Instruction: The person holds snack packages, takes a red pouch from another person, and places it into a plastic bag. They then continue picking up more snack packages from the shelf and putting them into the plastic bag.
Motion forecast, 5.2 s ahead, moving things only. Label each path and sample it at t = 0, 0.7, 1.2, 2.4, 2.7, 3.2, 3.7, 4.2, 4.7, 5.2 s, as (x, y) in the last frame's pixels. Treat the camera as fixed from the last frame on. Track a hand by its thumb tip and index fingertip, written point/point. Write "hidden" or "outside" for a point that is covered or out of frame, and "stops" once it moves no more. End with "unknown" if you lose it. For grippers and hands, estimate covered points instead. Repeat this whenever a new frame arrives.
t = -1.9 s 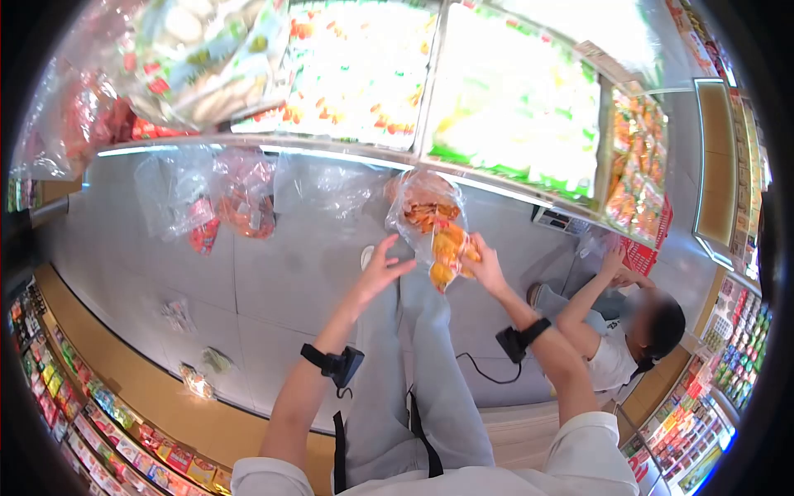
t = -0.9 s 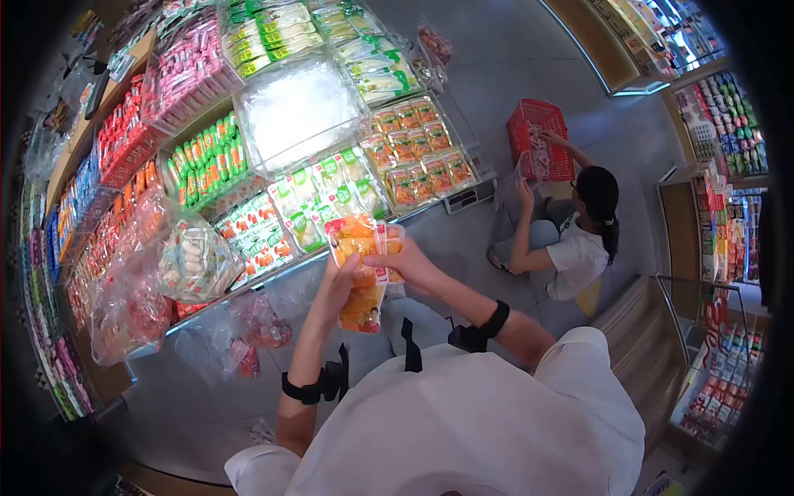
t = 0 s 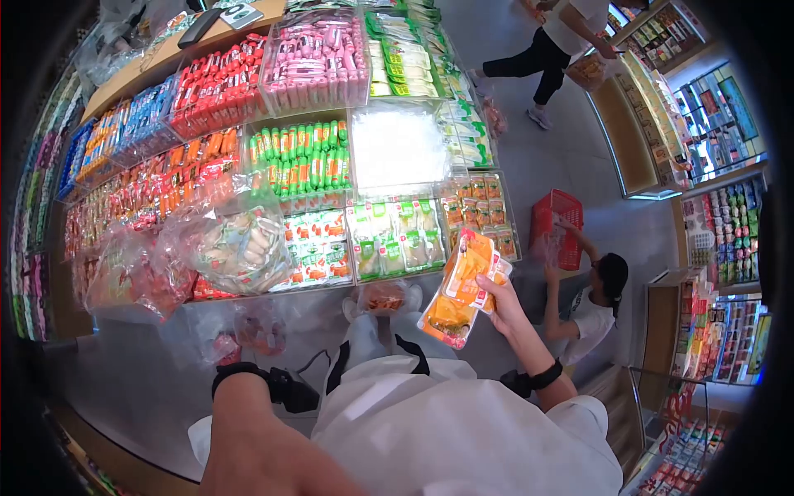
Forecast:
bunch of orange snack packets: (465, 288) (497, 247) (459, 229) (377, 225) (370, 231) (407, 244) (407, 255) (338, 292) (326, 288) (352, 260)
orange snack packet: hidden hidden hidden (454, 183) (452, 187) (426, 185) (429, 193) (374, 183) (373, 185) (373, 190)
right hand: (478, 276)/(475, 260) (509, 235)/(500, 223) (474, 219)/(466, 201) (487, 179)/(480, 178) (488, 179)/(475, 171) (473, 165)/(457, 178) (451, 182)/(444, 178) (380, 181)/(373, 178) (370, 182)/(368, 187) (416, 150)/(408, 157)

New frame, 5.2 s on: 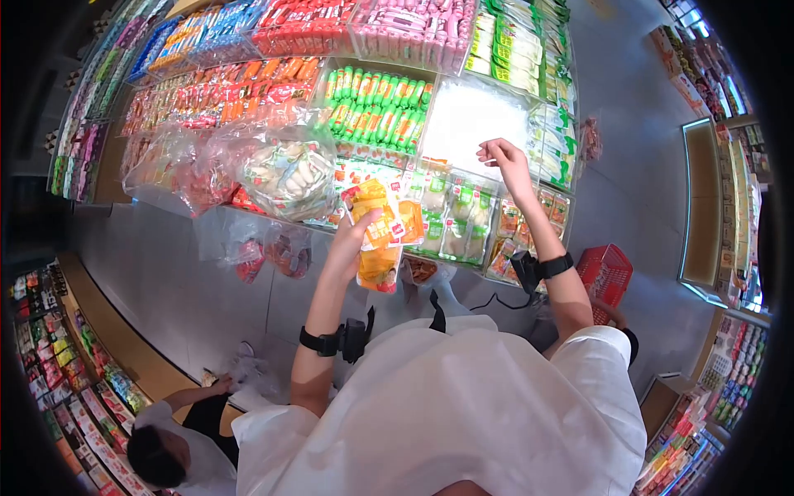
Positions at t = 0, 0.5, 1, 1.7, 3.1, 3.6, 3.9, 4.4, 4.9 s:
bunch of orange snack packets: (380, 231) (463, 219) (460, 206) (457, 219) (375, 199) (417, 182) (454, 179) (372, 198) (339, 278)
orange snack packet: hidden (497, 222) (559, 207) (488, 219) (462, 168) (463, 175) stops
orange snack packet: hidden hidden hidden hidden hidden (425, 220) (464, 236) (509, 223) (540, 295)
left hand: (378, 213)/(376, 199) (478, 204)/(481, 188) (476, 186)/(478, 173) (487, 212)/(489, 189) (375, 178)/(375, 169) (413, 160)/(417, 149) (457, 177)/(454, 162) (371, 199)/(368, 183) (333, 283)/(332, 261)
right hand: (491, 143)/(480, 147) (506, 223)/(513, 224) (570, 228)/(566, 228) (510, 214)/(513, 208) (465, 164)/(464, 168) (499, 189)/(489, 190) (461, 224)/(456, 213) (514, 216)/(506, 211) (543, 290)/(545, 272)

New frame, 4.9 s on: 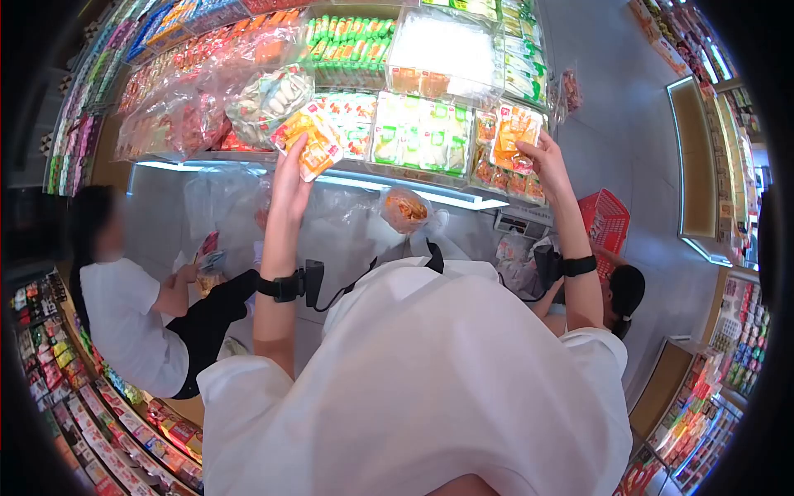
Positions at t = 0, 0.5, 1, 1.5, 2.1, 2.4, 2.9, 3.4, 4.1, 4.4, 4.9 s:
bunch of orange snack packets: (310, 139) (317, 174) (393, 145) (395, 126) (377, 121) (370, 128) (372, 127) (378, 127) (349, 137) (323, 136) (308, 147)
orange snack packet: (516, 138) (513, 195) (470, 141) (477, 51) (464, 85) (458, 84) stops
left hand: (303, 138)/(304, 128) (306, 170)/(311, 158) (391, 134)/(392, 130) (394, 115)/(389, 116) (376, 109)/(372, 112) (369, 116)/(368, 119) (370, 114)/(366, 121) (377, 111)/(374, 118) (338, 122)/(349, 126) (309, 124)/(323, 121) (303, 141)/(308, 138)
right hand: (519, 140)/(519, 127) (527, 192)/(519, 189) (483, 134)/(479, 117) (483, 44)/(480, 41) (466, 82)/(463, 81) (461, 77)/(458, 82) (460, 78)/(456, 81) (470, 51)/(468, 52) (403, 107)/(400, 114) (391, 114)/(391, 123) (337, 119)/(338, 127)

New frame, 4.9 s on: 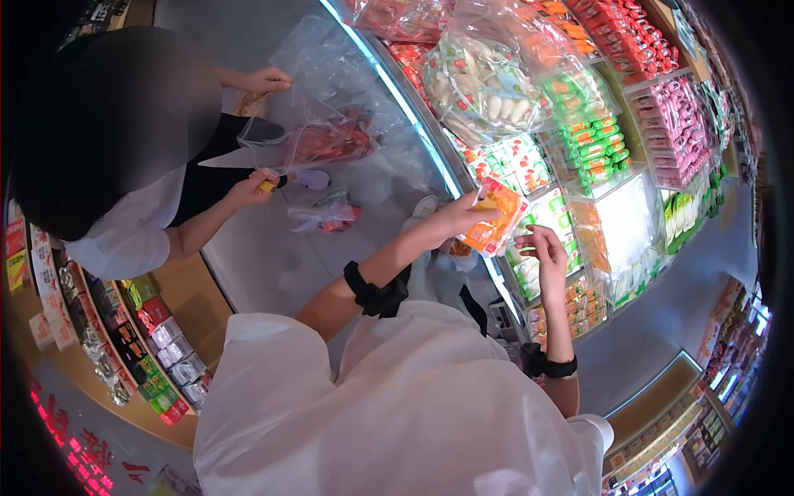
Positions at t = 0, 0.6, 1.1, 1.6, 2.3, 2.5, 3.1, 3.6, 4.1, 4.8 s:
bunch of orange snack packets: (493, 216) (494, 241) (504, 235) (540, 258) (374, 189) (354, 164) (367, 146) (358, 128) (322, 142) (338, 167)
orange snack packet: hidden (526, 234) (614, 279) (627, 283) (601, 281) stops
red pouch with white top: hidden hidden hidden hidden (383, 116) (393, 124) (429, 170) (409, 167) (381, 143) (375, 119)
left hand: (499, 213)/(498, 201) (507, 239)/(515, 214) (511, 235)/(517, 217) (549, 259)/(555, 243) (360, 165)/(383, 179) (329, 138)/(363, 152) (380, 156)/(381, 150) (372, 140)/(368, 133) (333, 137)/(333, 140) (329, 151)/(347, 161)
right hand: (538, 232)/(528, 229) (543, 222)/(536, 223) (632, 291)/(625, 286) (629, 285)/(629, 279) (534, 207)/(530, 183) (400, 132)/(402, 119) (431, 174)/(430, 151) (409, 161)/(406, 147) (379, 107)/(375, 107) (383, 83)/(384, 88)

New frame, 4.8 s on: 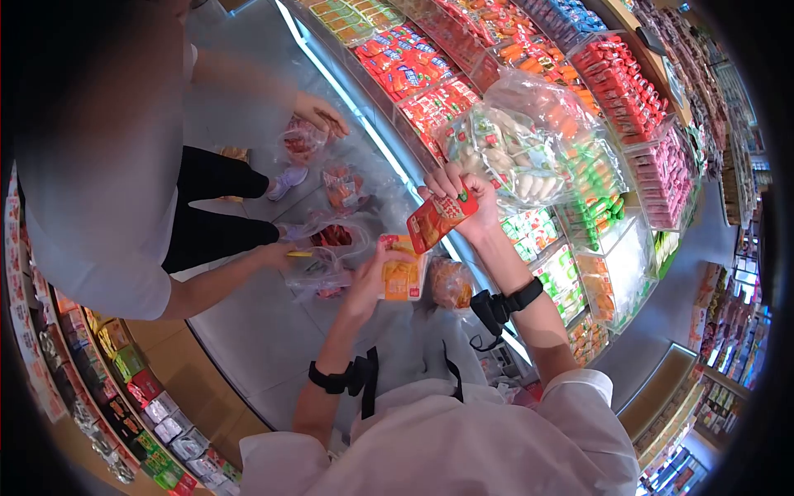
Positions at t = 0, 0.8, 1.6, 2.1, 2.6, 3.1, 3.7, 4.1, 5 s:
bunch of orange snack packets: (401, 267) (378, 226) (417, 256) (476, 210) (560, 306) (592, 329) (600, 331) (584, 327) (484, 325)
orange snack packet: hidden hidden hidden hidden hidden hidden (626, 348) (614, 337) hidden
red pouch with white top: (442, 216) (386, 164) hidden hidden hidden hidden hidden hidden hidden
left hand: (390, 250)/(409, 259) (371, 214)/(378, 209) (419, 248)/(423, 244) (485, 207)/(475, 170) (566, 312)/(567, 267) (602, 332)/(601, 310) (608, 315)/(605, 314) (590, 313)/(589, 307) (472, 311)/(483, 289)
right hand: (463, 184)/(465, 189) (461, 236)/(445, 227) unknown

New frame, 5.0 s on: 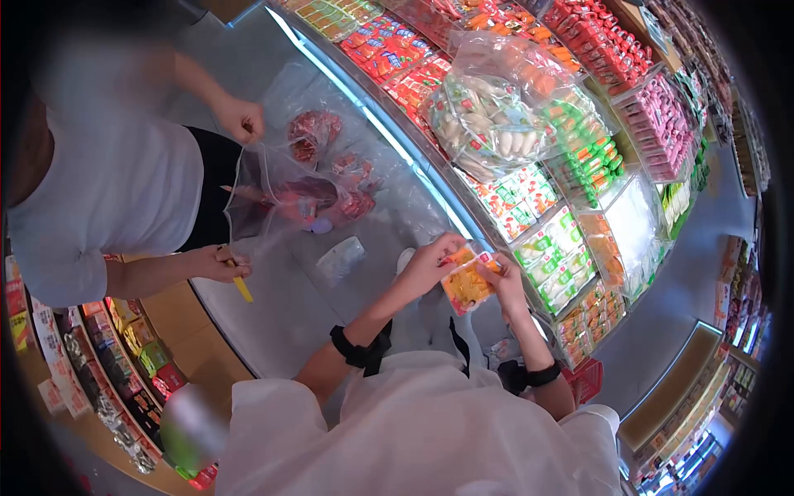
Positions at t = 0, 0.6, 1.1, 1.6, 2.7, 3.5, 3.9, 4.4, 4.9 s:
bunch of orange snack packets: (469, 280) (436, 271) (455, 277) (456, 277) (427, 259) (441, 252) (497, 293) (506, 313) (502, 308)
red pouch: hidden (271, 245) (271, 245) (289, 202) (344, 188) (337, 177) (266, 149) (246, 145) (261, 176)
left hand: (455, 266)/(463, 242) (255, 241)/(257, 235) (292, 248)/(293, 241) (287, 213)/(298, 203) (341, 208)/(347, 194) (338, 191)/(340, 182) (270, 163)/(274, 153) (255, 156)/(253, 153) (239, 173)/(237, 166)
right hand: (481, 264)/(479, 261) (431, 237)/(436, 255) (448, 241)/(452, 261) (449, 241)/(453, 261) (397, 169)/(380, 168) (413, 179)/(403, 201) (484, 240)/(478, 259) (506, 264)/(501, 285) (502, 264)/(498, 284)

